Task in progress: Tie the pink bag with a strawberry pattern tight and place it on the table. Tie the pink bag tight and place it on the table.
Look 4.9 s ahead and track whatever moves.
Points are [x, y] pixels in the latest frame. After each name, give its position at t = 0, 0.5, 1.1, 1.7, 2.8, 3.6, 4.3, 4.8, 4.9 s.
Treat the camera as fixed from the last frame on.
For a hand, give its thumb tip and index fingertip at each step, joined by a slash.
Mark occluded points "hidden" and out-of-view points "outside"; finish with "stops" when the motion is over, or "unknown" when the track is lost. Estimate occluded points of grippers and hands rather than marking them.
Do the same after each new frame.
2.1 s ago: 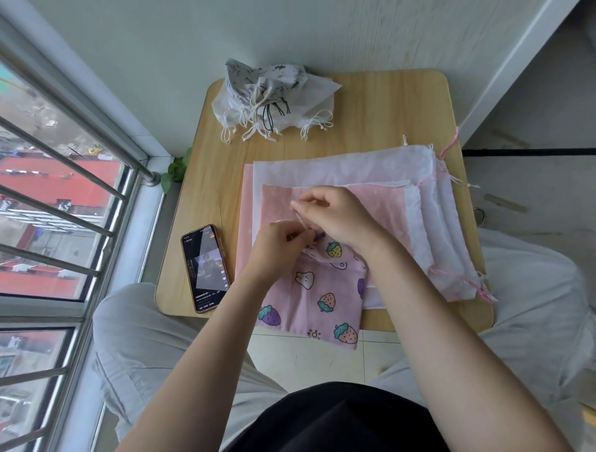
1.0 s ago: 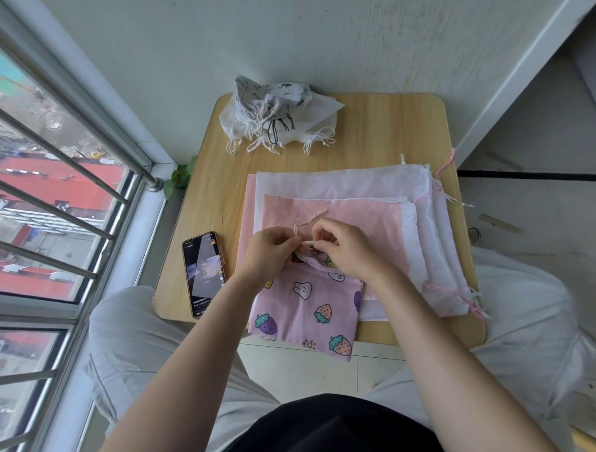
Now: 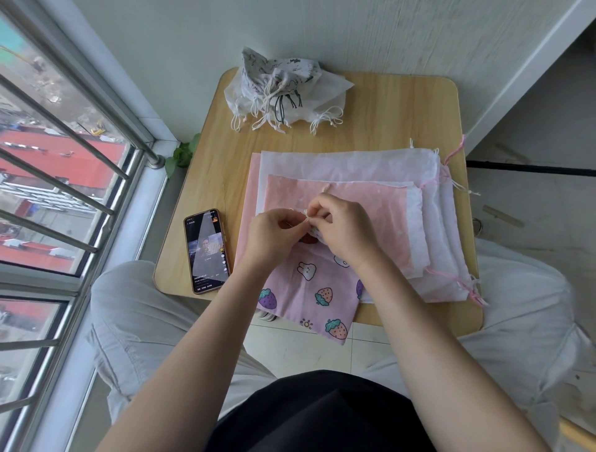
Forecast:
pink strawberry-print drawstring bag: [309, 284] [309, 288] [315, 288] [313, 286] [310, 261] [296, 69] stops
plain pink drawstring bag: [377, 219] [377, 219] [377, 219] [377, 219] [377, 219] [377, 219] [356, 231] [299, 266] [294, 267]
left hand: [310, 222]/[309, 223] [305, 222]/[300, 224] [299, 212]/[295, 210] [311, 212]/[307, 211] [326, 193]/[314, 180] [316, 145]/[311, 150] [318, 198]/[306, 204] [285, 194]/[269, 217] [286, 182]/[272, 205]
right hand: [312, 217]/[312, 216] [316, 219]/[312, 217] [316, 217]/[312, 218] [317, 215]/[315, 217] [316, 177]/[329, 175] [346, 143]/[341, 150] [333, 177]/[323, 179] [332, 204]/[334, 197] [332, 204]/[331, 198]

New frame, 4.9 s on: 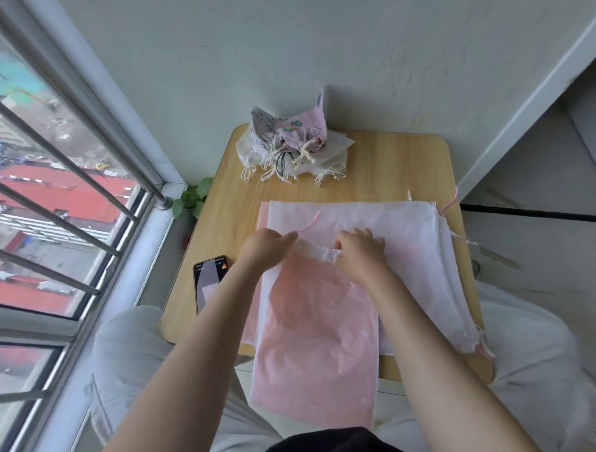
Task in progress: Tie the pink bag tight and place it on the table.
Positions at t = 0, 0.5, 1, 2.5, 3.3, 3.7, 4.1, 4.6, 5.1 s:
plain pink drawstring bag: [317, 334] [311, 324] [322, 336] [335, 342] [343, 345] [349, 347] [343, 352] [336, 349] [351, 347]
left hand: [294, 231]/[281, 253] [255, 226]/[262, 227] [249, 245]/[257, 250] [280, 255]/[266, 268] [299, 249]/[278, 269] [314, 247]/[321, 253] [324, 262]/[327, 270] [319, 251]/[327, 262] [320, 251]/[321, 254]
right hand: [338, 252]/[337, 245] [340, 234]/[358, 256] [357, 219]/[357, 228] [351, 254]/[360, 256] [323, 259]/[326, 262] [319, 263]/[322, 262] [318, 228]/[326, 239] [328, 234]/[313, 234] [325, 256]/[331, 264]

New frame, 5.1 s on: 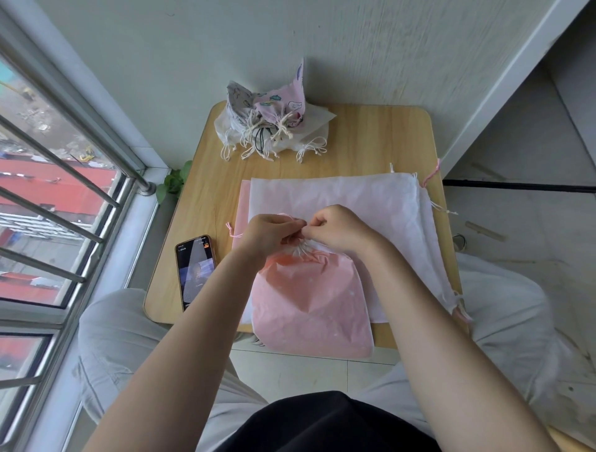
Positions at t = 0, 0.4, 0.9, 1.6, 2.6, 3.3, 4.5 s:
plain pink drawstring bag: [310, 300] [309, 301] [300, 299] [299, 300] [297, 296] [300, 298] [295, 297]
left hand: [301, 226]/[303, 229] [299, 241]/[303, 231] [289, 236]/[295, 232] [294, 219]/[296, 227] [268, 224]/[273, 236] [293, 216]/[276, 227] [296, 213]/[295, 223]
right hand: [306, 230]/[312, 238] [318, 223]/[315, 228] [297, 247]/[293, 243] [333, 210]/[329, 208] [303, 244]/[308, 240] [312, 231]/[309, 228] [304, 220]/[315, 228]

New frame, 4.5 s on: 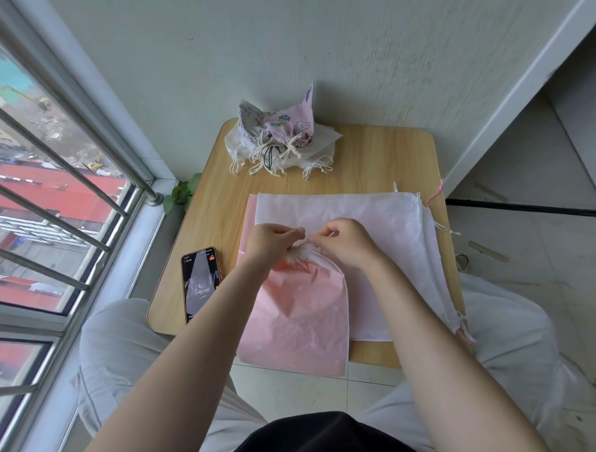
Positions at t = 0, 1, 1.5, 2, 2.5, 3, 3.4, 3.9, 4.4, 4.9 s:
plain pink drawstring bag: [298, 312] [299, 312] [299, 313] [296, 313] [298, 312] [298, 314] [305, 317] [289, 318] [286, 317] [287, 312]
left hand: [302, 229]/[300, 239] [297, 237]/[302, 247] [300, 244]/[296, 240] [302, 247]/[295, 241] [306, 255]/[295, 245] [301, 251]/[298, 245] [306, 252]/[303, 249] [311, 250]/[307, 247] [310, 248]/[299, 254] [300, 235]/[285, 250]
right hand: [309, 236]/[320, 244] [315, 240]/[314, 241] [305, 251]/[305, 238] [312, 247]/[311, 240] [310, 245]/[310, 243] [315, 248]/[309, 245] [321, 252]/[318, 262] [313, 247]/[309, 247] [312, 248]/[308, 250] [306, 236]/[320, 240]

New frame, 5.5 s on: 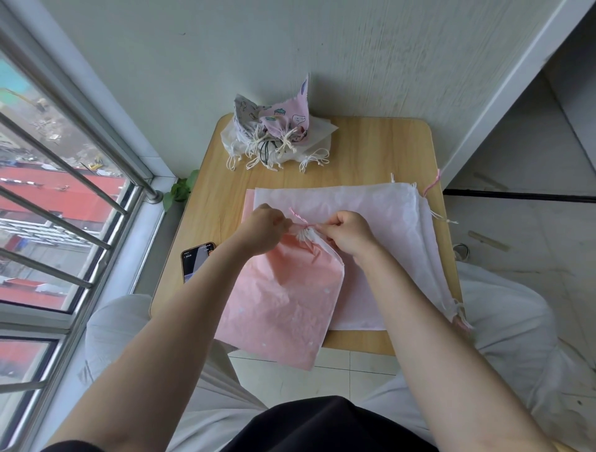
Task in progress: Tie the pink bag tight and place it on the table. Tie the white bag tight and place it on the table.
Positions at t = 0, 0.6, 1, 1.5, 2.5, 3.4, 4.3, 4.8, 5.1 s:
plain pink drawstring bag: [284, 296] [286, 290] [318, 160] [282, 113] [276, 114] stops
translucent white drawstring bag: [386, 233] [386, 233] [386, 233] [386, 233] [345, 239] [297, 267] [308, 271] [314, 283] [308, 284]
left hand: [286, 219]/[280, 233] [305, 227]/[305, 206] [288, 124]/[272, 132] [261, 114]/[261, 125] [309, 195]/[313, 187] [299, 182]/[293, 204] [300, 203]/[298, 206] [274, 173]/[279, 181] [286, 195]/[268, 209]
right hand: [317, 226]/[329, 231] [317, 193]/[319, 196] [342, 104]/[339, 89] [324, 127]/[324, 121] [366, 190]/[358, 187] [311, 182]/[300, 183] [295, 205]/[314, 218] [319, 202]/[311, 203] [308, 195]/[308, 198]

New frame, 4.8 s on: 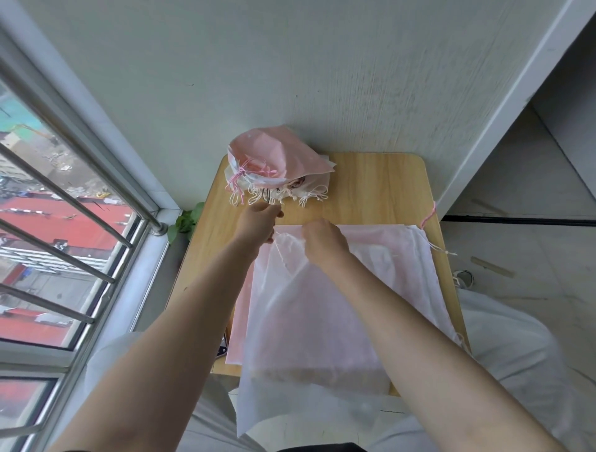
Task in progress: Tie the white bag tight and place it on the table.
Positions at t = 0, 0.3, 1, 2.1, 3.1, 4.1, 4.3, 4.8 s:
translucent white drawstring bag: [312, 331] [307, 331] [298, 337] [316, 329] [314, 334] [315, 332] [307, 335] [306, 337]
left hand: [274, 210]/[280, 218] [287, 231]/[270, 245] [285, 209]/[295, 219] [280, 232]/[287, 244] [253, 241]/[250, 248] [276, 211]/[267, 225] [273, 219]/[265, 232] [287, 202]/[280, 223]
right hand: [319, 237]/[311, 238] [308, 231]/[308, 233] [302, 244]/[297, 241] [357, 207]/[355, 214] [334, 236]/[352, 236] [341, 216]/[359, 219] [347, 221]/[359, 225] [294, 240]/[302, 239]

